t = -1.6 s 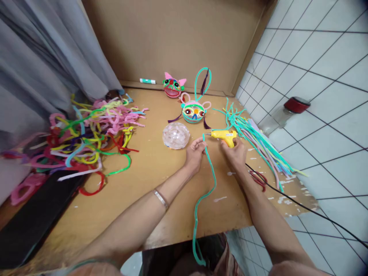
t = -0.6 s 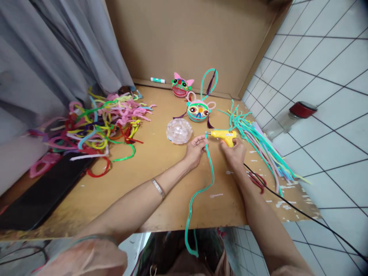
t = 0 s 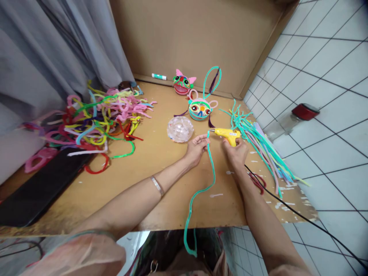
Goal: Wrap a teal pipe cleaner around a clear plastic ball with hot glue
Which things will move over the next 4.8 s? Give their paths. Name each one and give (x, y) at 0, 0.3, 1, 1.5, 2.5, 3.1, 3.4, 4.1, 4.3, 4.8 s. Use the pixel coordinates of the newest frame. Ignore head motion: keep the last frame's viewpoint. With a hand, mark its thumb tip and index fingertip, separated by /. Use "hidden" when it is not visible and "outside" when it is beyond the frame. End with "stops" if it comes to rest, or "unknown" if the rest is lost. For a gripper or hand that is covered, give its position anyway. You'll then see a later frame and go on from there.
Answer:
yellow hot glue gun: (229, 134) (227, 135) (231, 133) (229, 134) (229, 134) (230, 133) (228, 134) (229, 133) (228, 133) (242, 136)
right hand: (225, 140)/(229, 143) (224, 140)/(228, 143) (226, 139)/(232, 143) (224, 140)/(229, 143) (224, 139)/(230, 143) (226, 138)/(232, 142) (223, 139)/(230, 144) (224, 139)/(230, 144) (223, 139)/(230, 143) (238, 140)/(241, 144)

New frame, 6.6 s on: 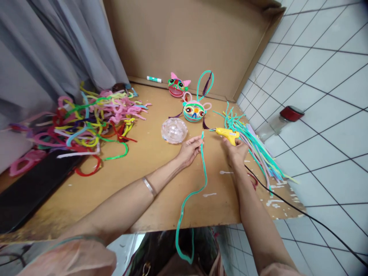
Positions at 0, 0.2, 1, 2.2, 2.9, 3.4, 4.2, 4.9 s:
yellow hot glue gun: hidden hidden (234, 138) (240, 147) stops
long teal pipe cleaner: (194, 193) (194, 193) (194, 193) (198, 192) (217, 175) (199, 158) (235, 178) (235, 178)
clear plastic ball: (174, 130) (174, 130) (174, 130) (174, 130) (174, 130) (178, 131) (197, 146) (194, 146)
left hand: (205, 140)/(203, 139) (205, 140)/(202, 139) (205, 141)/(201, 141) (206, 140)/(200, 143) (162, 134)/(150, 125) (181, 141)/(170, 129) (200, 157)/(191, 137) (196, 158)/(192, 132)

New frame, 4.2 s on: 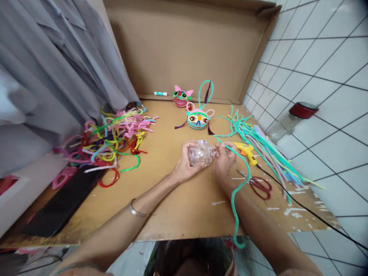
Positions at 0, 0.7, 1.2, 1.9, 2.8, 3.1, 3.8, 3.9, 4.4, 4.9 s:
long teal pipe cleaner: (243, 184) (243, 184) (241, 184) (233, 198) (240, 185) (245, 186) (243, 182) (243, 183) (245, 181) (252, 182)
right hand: (222, 143)/(224, 146) (218, 144)/(219, 146) (215, 145)/(215, 147) (207, 152)/(207, 152) (213, 143)/(215, 147) (212, 143)/(215, 148) (213, 140)/(214, 145) (213, 140)/(214, 145) (216, 138)/(218, 144) (218, 137)/(219, 135)

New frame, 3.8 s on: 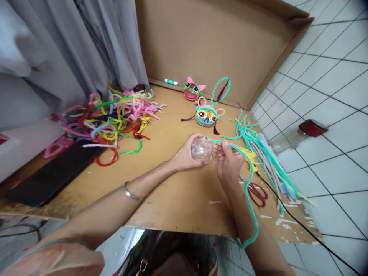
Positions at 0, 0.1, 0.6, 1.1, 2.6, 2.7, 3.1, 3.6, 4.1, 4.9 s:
long teal pipe cleaner: (247, 186) (246, 187) (248, 187) (257, 188) (255, 193) (256, 191) (259, 192) (264, 187) (265, 194) (266, 213)
right hand: (223, 140)/(222, 145) (223, 140)/(223, 144) (226, 138)/(226, 145) (230, 137)/(230, 136) (221, 147)/(223, 143) (220, 147)/(221, 145) (225, 139)/(227, 137) (234, 134)/(233, 136) (231, 139)/(239, 133) (240, 132)/(242, 135)

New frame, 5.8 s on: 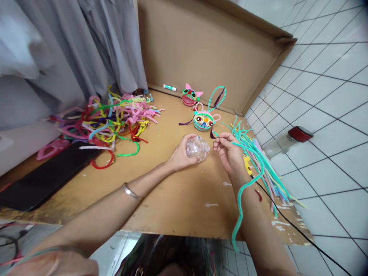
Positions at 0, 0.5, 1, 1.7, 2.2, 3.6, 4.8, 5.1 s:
long teal pipe cleaner: (252, 182) (245, 193) (254, 192) (233, 199) (230, 194) (258, 196) (226, 206) (221, 211)
left hand: (198, 159)/(195, 137) (199, 160)/(196, 137) (200, 162)/(198, 139) (200, 161)/(198, 138) (200, 161)/(198, 139) (200, 163)/(200, 140) (200, 166)/(202, 141) (201, 166)/(202, 141)
right hand: (219, 139)/(220, 138) (213, 139)/(215, 141) (222, 138)/(227, 136) (216, 144)/(213, 145) (217, 143)/(218, 142) (220, 144)/(224, 147) (214, 155)/(208, 155) (212, 157)/(205, 155)

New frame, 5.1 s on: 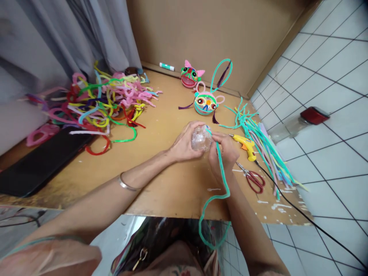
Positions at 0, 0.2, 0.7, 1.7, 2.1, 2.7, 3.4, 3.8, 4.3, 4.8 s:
long teal pipe cleaner: (224, 196) (216, 199) (211, 197) (242, 189) (244, 189) (247, 189) (245, 193) (236, 195) (237, 193) (244, 195)
clear plastic ball: (201, 139) (201, 139) (200, 139) (201, 137) (198, 134) (196, 133) (202, 134) stops
left hand: (204, 151)/(205, 125) (204, 151)/(205, 126) (203, 151)/(206, 126) (203, 149)/(203, 123) (203, 146)/(200, 121) (199, 135)/(197, 121) (200, 133)/(199, 135) (197, 131)/(195, 135) (203, 136)/(200, 139) (204, 133)/(200, 139)
right hand: (215, 141)/(207, 139) (211, 144)/(202, 142) (211, 142)/(203, 141) (217, 137)/(221, 134) unknown

